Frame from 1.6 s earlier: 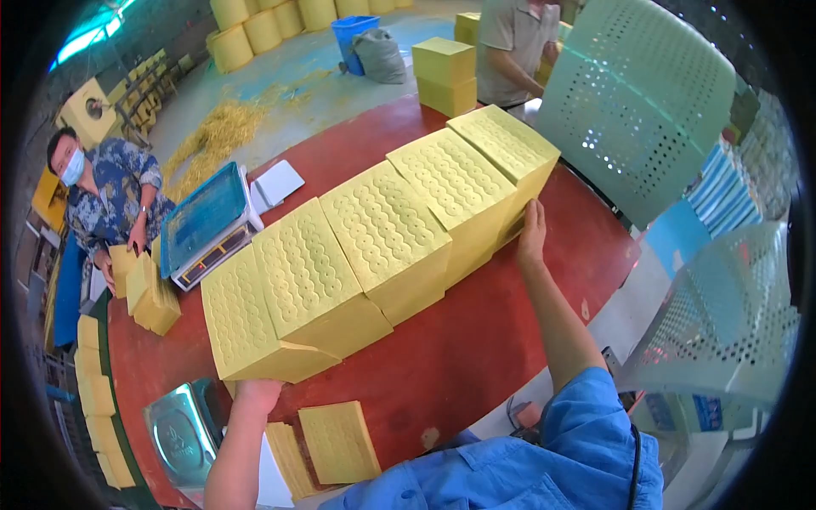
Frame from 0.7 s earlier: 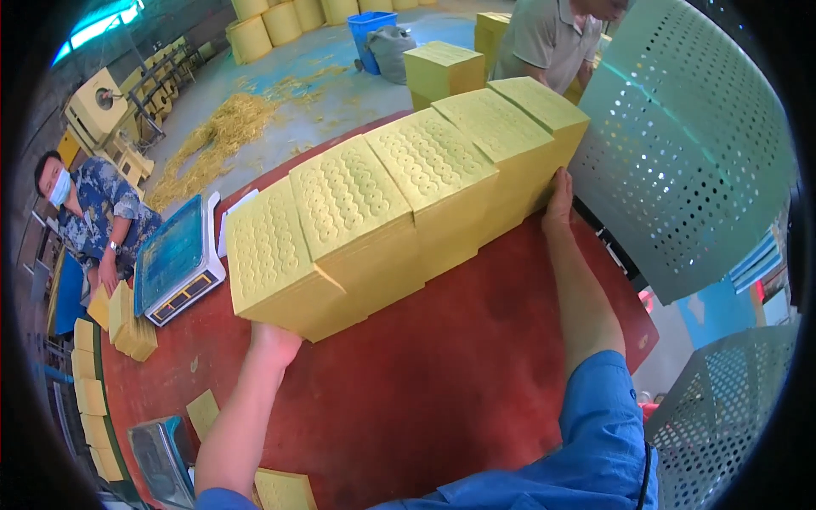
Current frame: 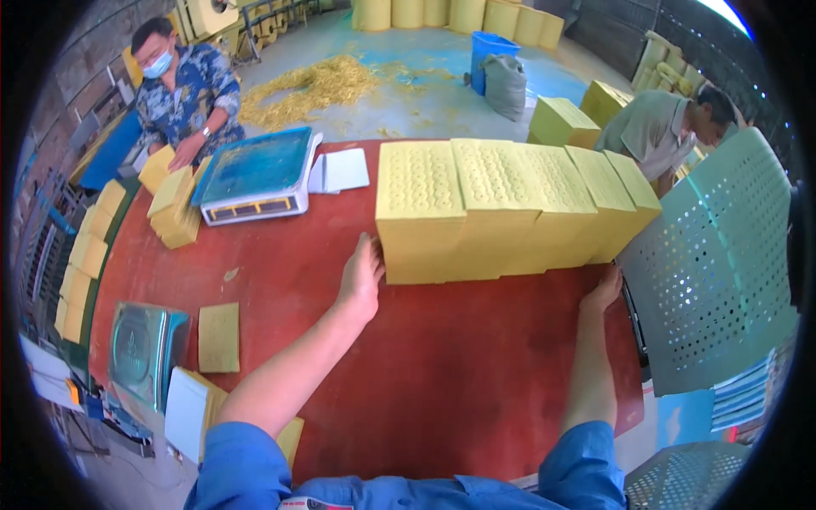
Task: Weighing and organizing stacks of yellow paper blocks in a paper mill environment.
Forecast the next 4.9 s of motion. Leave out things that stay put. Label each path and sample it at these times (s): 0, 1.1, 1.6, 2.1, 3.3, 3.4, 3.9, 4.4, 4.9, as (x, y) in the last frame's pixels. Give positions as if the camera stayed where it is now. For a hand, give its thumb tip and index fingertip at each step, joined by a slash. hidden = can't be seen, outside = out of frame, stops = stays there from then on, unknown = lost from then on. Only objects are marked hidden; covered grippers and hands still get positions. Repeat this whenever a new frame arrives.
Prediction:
yellow paper block: hidden (91, 258) (91, 258) (91, 258) (106, 264) (106, 267) (113, 339) (103, 363) (110, 377)
right hand: (617, 266)/(617, 263) (115, 428)/(111, 412) (74, 382)/(71, 375) (72, 324)/(71, 315) (107, 247)/(116, 247) (107, 251)/(116, 251) (113, 332)/(122, 330) (125, 406)/(130, 395) (133, 411)/(135, 400)

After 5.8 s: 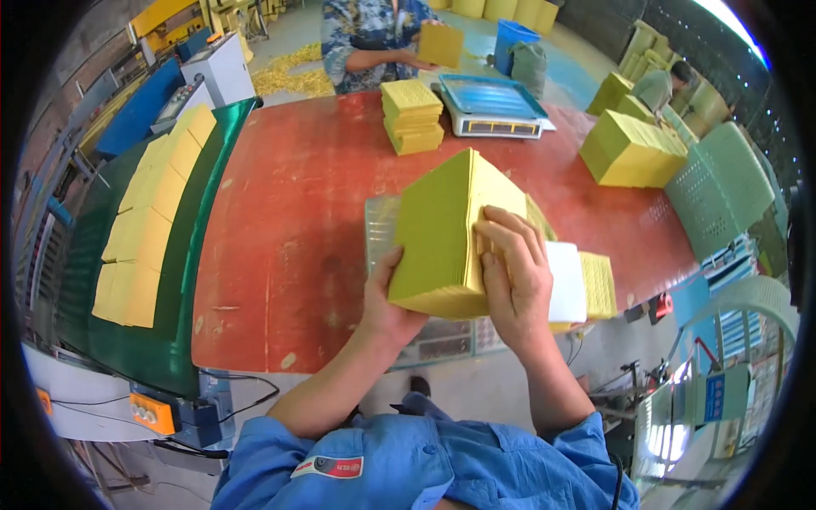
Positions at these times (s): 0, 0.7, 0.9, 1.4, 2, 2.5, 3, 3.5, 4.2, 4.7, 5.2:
yellow paper block: (456, 235) (470, 218) (470, 222) (460, 226) (466, 232) stops
thin sheaf of rough yellow paper: hidden hidden hidden hidden (120, 289) (120, 289) (126, 290) (122, 287) (127, 280) (133, 282) (136, 233)
left hand: (393, 249)/(429, 235) (442, 227)/(450, 214) (430, 203)/(436, 185) (420, 216)/(422, 185) (264, 359)/(246, 333) (118, 343)/(125, 340) (126, 315)/(131, 322) (128, 299)/(122, 292) (132, 291)/(129, 287) stops
right hand: (490, 257)/(486, 232) (464, 243)/(457, 223) (457, 243)/(452, 221) (461, 240)/(452, 219) (294, 339)/(263, 318) (146, 311)/(136, 296) (147, 265)/(149, 251) (129, 275)/(122, 263) (136, 277)/(135, 272) (138, 275)/(140, 267) (178, 265)/(172, 260)

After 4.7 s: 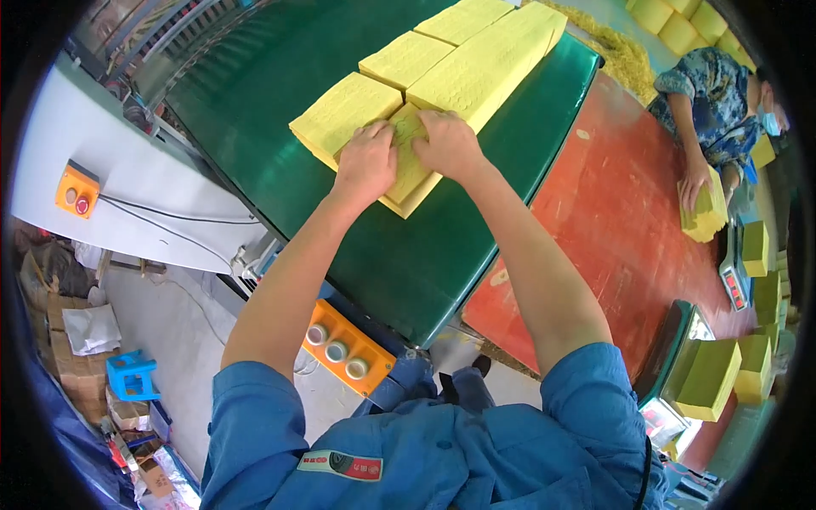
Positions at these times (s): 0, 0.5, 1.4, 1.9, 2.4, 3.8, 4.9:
yellow paper block: (407, 166) (421, 160) (408, 192) (467, 279) (519, 346) (742, 373) (735, 370)
thin sheaf of rough yellow paper: (408, 140) (471, 93) stops
left hand: (392, 146)/(391, 128) (388, 145)/(387, 128) (397, 167)/(394, 142) (461, 269)/(446, 249) (520, 345)/(518, 325) (755, 377)/(743, 359) (752, 367)/(735, 349)
right hand: (418, 136)/(423, 127) (478, 167)/(473, 154) (474, 218)/(473, 196) (517, 294)/(524, 267) (529, 376)/(510, 362) (734, 385)/(734, 367) (726, 383)/(726, 366)

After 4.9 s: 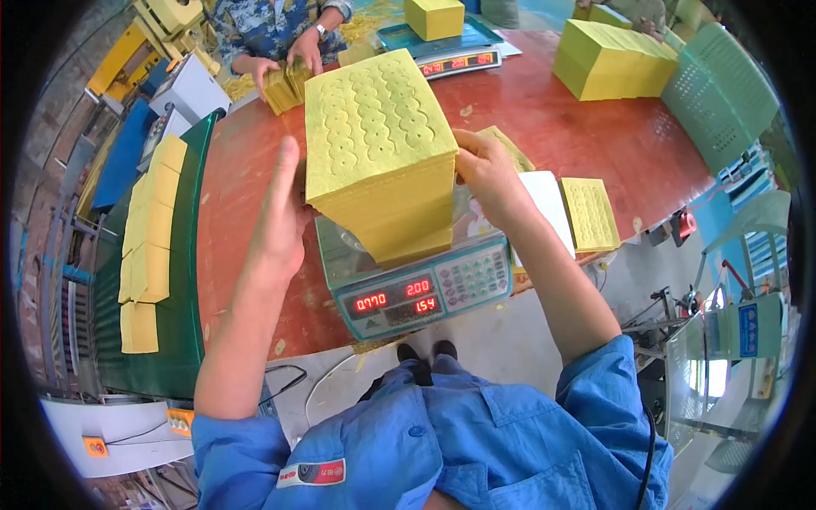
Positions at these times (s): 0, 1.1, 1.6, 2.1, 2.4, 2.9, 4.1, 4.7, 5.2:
thin sheaf of embossed yellow paper: hidden hidden hidden hidden (376, 112) (369, 99) (603, 210) (583, 217) (589, 211)
left hand: (296, 141)/(335, 146) (276, 285)/(320, 237) (284, 296)/(330, 247) (294, 282)/(309, 233) (361, 203)/(353, 159) (360, 163)/(358, 149) (599, 289)/(597, 247) (594, 277)/(573, 237) (601, 293)/(586, 255)
right hand: (442, 150)/(428, 140) (521, 223)/(487, 194) (532, 239)/(494, 212) (527, 244)/(493, 220) (512, 254)/(476, 235) (481, 271)/(454, 259) (620, 223)/(623, 199) (597, 228)/(600, 204) (615, 224)/(614, 211)

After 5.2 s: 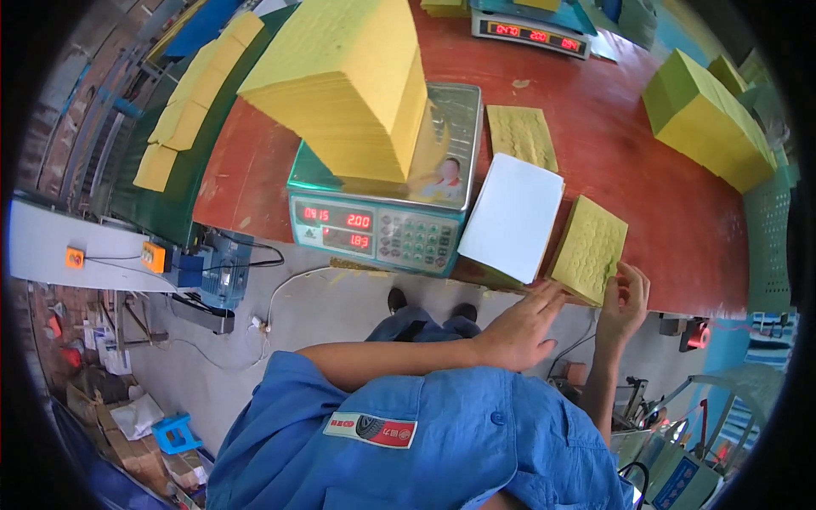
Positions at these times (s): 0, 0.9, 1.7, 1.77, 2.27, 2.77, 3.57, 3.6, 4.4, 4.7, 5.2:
yellow paper block: (374, 148) (374, 148) (374, 148) (374, 148) (374, 148) (374, 148) (374, 148) (374, 148) (376, 183) (363, 212) (390, 197)
yellow paper block: (338, 74) (338, 74) (338, 74) (338, 74) (338, 74) (338, 74) (338, 74) (338, 74) (383, 87) (387, 118) (355, 115)
thin sheaf of embossed yellow paper: (312, 38) (349, 38) (374, 146) (388, 167) (603, 265) (586, 254) (588, 248) (591, 254) stops
left hand: (550, 341)/(559, 291) (292, 100)/(291, 69) (277, 223)/(270, 222) (301, 260)/(297, 257) (524, 361)/(563, 310) (554, 334)/(572, 285) (552, 335)/(572, 311) (545, 330)/(562, 309) (339, 117)/(366, 108) (309, 122)/(350, 112) (282, 79)/(336, 88)
right hand: (612, 281)/(619, 266) (393, 204)/(385, 193) (415, 208)/(420, 161) (425, 220)/(436, 168) (618, 288)/(626, 270) (607, 272)/(613, 251) (604, 281)/(612, 266) (596, 277)/(604, 260) (432, 150)/(437, 124) (432, 215)/(444, 187) (418, 221)/(407, 210)

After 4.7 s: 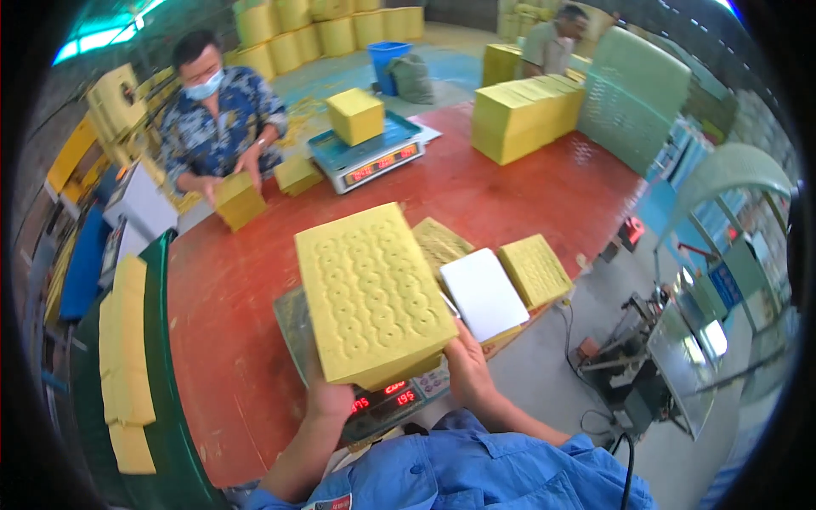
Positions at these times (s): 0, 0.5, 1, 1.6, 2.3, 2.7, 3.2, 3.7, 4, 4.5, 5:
yellow paper block: (395, 372) (394, 349) (527, 257) (550, 218) (549, 196) (499, 144) stops
yellow paper block: (374, 293) (348, 306) (485, 217) (542, 168) (541, 153) (499, 113) stops
left hand: (313, 333)/(330, 308) (299, 302)/(330, 291) (484, 178)/(487, 186) (550, 148)/(542, 155) (552, 138)/(538, 150) (556, 172)/(530, 159) outside outside (189, 505)/(187, 497) (131, 424)/(137, 424) (126, 415)/(131, 417)
right hand: (450, 332)/(436, 313) (435, 348)/(416, 350) (559, 233)/(537, 227) (565, 196)/(557, 198) (561, 191)/(565, 177) (583, 190)/(580, 169) (461, 411)/(427, 390) outside/(246, 502) (195, 482)/(175, 470) (144, 400)/(139, 393) (137, 394)/(143, 398)

